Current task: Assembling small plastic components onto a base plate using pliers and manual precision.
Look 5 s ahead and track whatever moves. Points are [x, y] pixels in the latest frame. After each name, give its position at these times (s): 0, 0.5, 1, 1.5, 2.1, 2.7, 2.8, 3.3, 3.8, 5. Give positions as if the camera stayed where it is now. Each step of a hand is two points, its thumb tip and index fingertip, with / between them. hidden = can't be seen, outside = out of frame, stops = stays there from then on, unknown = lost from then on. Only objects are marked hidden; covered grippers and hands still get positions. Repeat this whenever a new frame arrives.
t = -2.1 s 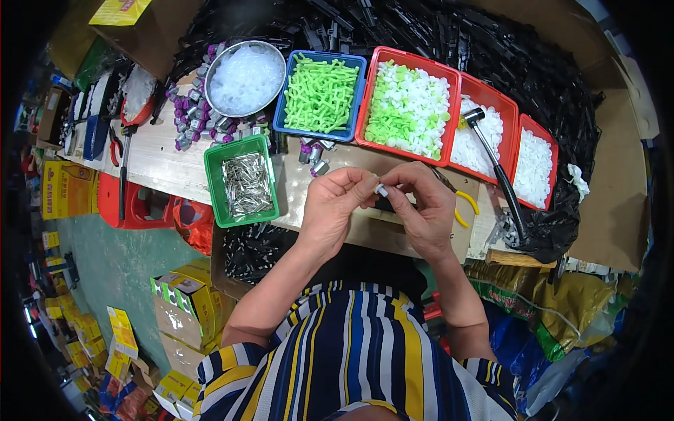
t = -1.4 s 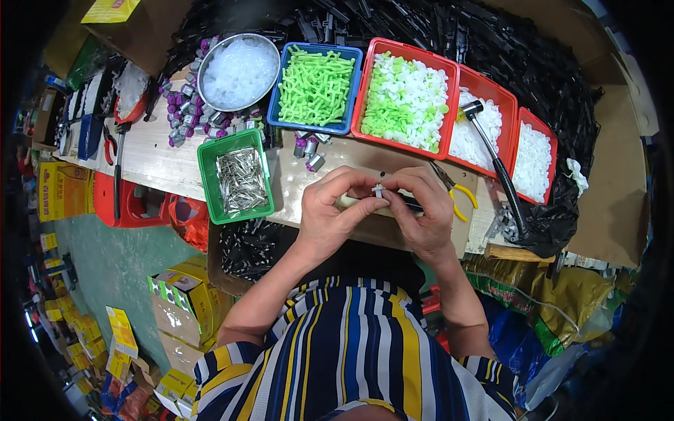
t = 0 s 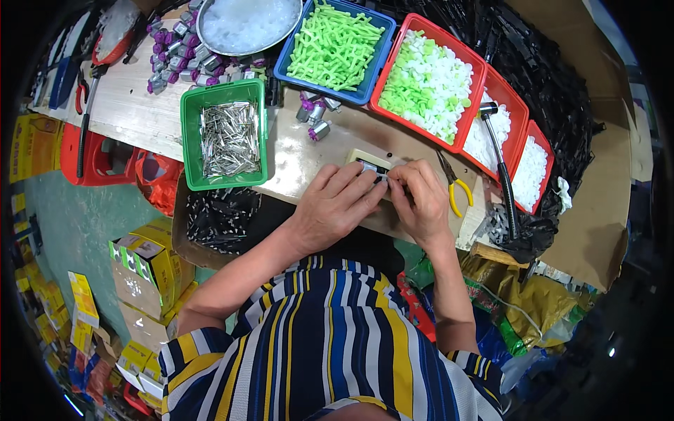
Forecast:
small white plastic gear: hidden hidden hidden hidden hidden hidden hidden [442, 156] [402, 173] [396, 193]
thin metal axle pin: hidden hidden hidden hidden hidden [235, 134] [238, 136] [398, 181] [404, 188] [393, 186]
left hand: [369, 209]/[382, 184] [370, 207]/[381, 183] [370, 203]/[380, 181] [358, 200]/[368, 178] [235, 128]/[233, 120] [224, 133]/[215, 129] [228, 134]/[218, 131] [382, 175]/[379, 170] [395, 184]/[393, 179] [389, 206]/[397, 172]
right hand: [394, 180]/[395, 173] [392, 178]/[392, 170] [391, 182]/[395, 171] [469, 165]/[471, 159] [472, 135]/[475, 129] [472, 134]/[473, 127] [471, 134]/[473, 127] [442, 161]/[444, 156] [403, 181]/[406, 172] [398, 198]/[405, 189]

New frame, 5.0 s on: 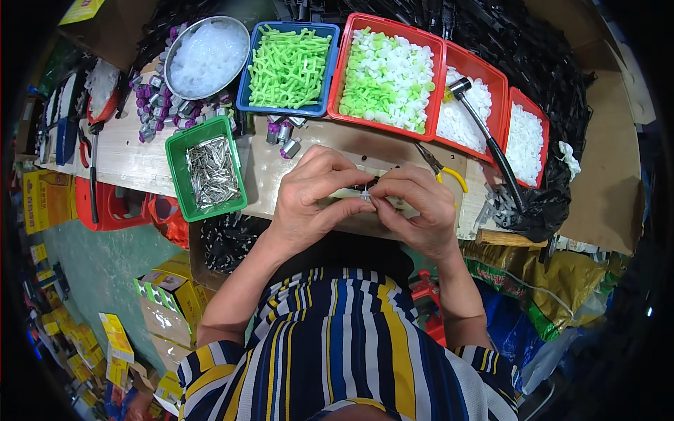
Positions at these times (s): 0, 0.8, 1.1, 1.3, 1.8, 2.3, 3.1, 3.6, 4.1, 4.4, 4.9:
small white plastic gear: hidden hidden hidden hidden hidden hidden hidden [449, 168] [386, 184] [381, 182] [375, 184]
thin metal axle pin: hidden hidden hidden hidden hidden hidden [215, 161] [376, 196] [385, 193] [378, 190] [372, 191]
left hand: [367, 209]/[366, 174] [354, 213]/[362, 194] [352, 213]/[363, 194] [349, 214]/[360, 194] [346, 214]/[358, 197] [208, 169]/[203, 160] [209, 163]/[207, 157] [355, 198]/[359, 191] [372, 201]/[378, 191] [365, 197]/[370, 190] [360, 197]/[367, 190]
right hand: [375, 199]/[377, 189] [375, 192]/[374, 184] [376, 193]/[374, 186] [378, 193]/[374, 181] [390, 194]/[381, 174] [524, 157]/[525, 149] [510, 141]/[512, 139] [453, 175]/[457, 173] [390, 192]/[397, 192] [383, 190]/[392, 192] [380, 193]/[388, 195]

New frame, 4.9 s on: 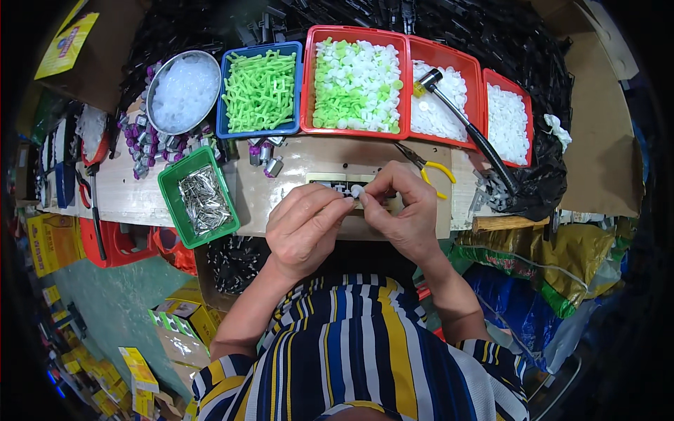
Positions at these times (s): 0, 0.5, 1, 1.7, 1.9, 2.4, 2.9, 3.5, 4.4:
small white plastic gear: [357, 191] [354, 197] [348, 199] [344, 203] [346, 205] [361, 192] [360, 190] [358, 191] hidden
left hand: [344, 205]/[347, 198] [342, 198]/[346, 191] [355, 212]/[349, 186] [355, 218]/[350, 183] [357, 221]/[353, 187] [351, 219]/[341, 187] [355, 223]/[356, 204] [358, 220]/[358, 202] [355, 217]/[356, 201]
right hand: [363, 199]/[371, 199] [360, 196]/[355, 190] [357, 207]/[360, 198] [357, 209]/[358, 200] [358, 212]/[356, 201] [373, 199]/[370, 191] [370, 196]/[368, 189] [370, 197]/[367, 190] [373, 207]/[360, 188]

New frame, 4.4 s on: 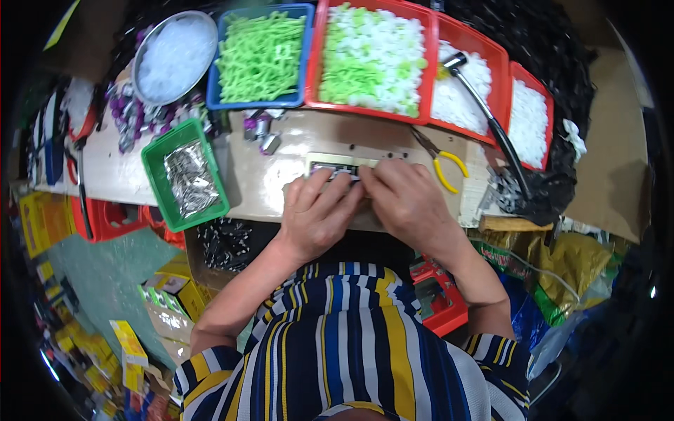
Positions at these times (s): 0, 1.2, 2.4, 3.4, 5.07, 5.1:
green plastic rod: hidden hidden [180, 58] [328, 146] [361, 177] [361, 176]
gray plastic plunger piece: hidden [474, 185] [474, 184] [376, 164] [392, 185] [395, 184]
left hand: [354, 202]/[357, 186] [267, 97]/[267, 83] [175, 58]/[169, 56] [308, 150]/[305, 133] [349, 184]/[349, 160] [346, 184]/[346, 158]
right hand: [375, 193]/[362, 173] [470, 190]/[478, 184] [475, 188]/[478, 175] [371, 172]/[377, 154] [389, 201]/[394, 175] [393, 200]/[399, 174]

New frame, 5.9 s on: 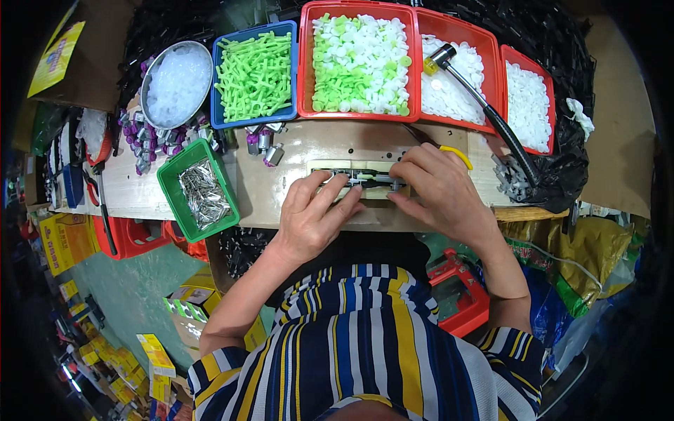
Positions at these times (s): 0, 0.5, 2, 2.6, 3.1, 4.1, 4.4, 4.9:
long black plastic housing cover: hidden hidden [511, 37] [367, 108] [382, 181] [357, 175] [356, 178] [361, 175]
left hand: [354, 207]/[357, 188] [352, 205]/[357, 188] [337, 202]/[345, 188] [376, 161]/[356, 109] [350, 195]/[369, 156] [304, 202]/[299, 177] [324, 201]/[324, 179] [358, 197]/[364, 178]
right hand: [399, 198]/[399, 177] [404, 199]/[406, 174] [511, 38]/[514, 32] [400, 161]/[398, 143] [404, 197]/[398, 169] [388, 187]/[384, 166] [383, 189]/[380, 166] [453, 150]/[456, 122]

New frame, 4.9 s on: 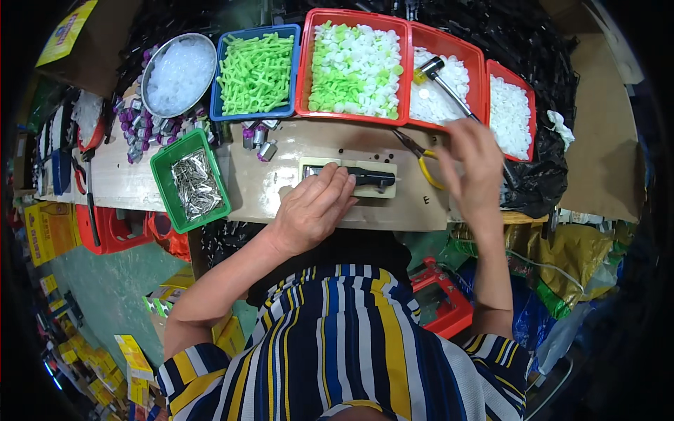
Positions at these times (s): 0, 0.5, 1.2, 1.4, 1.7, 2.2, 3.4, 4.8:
mallet with yellow and black head: [471, 117] [493, 128] [433, 193] [415, 205] [413, 205] [388, 181] [442, 214] [470, 109]
left hand: [347, 197]/[354, 178] [346, 194]/[351, 177] [348, 194]/[351, 174] [346, 193]/[351, 174] [352, 204]/[355, 175] [356, 200]/[359, 175] [335, 191]/[343, 172] [359, 185]/[360, 164]
right hand: [439, 155]/[443, 129] [501, 161]/[502, 130] [440, 226]/[446, 210] [431, 229]/[440, 218] [429, 228]/[440, 223] [409, 202]/[416, 191] [433, 231]/[436, 214] [474, 124]/[482, 112]

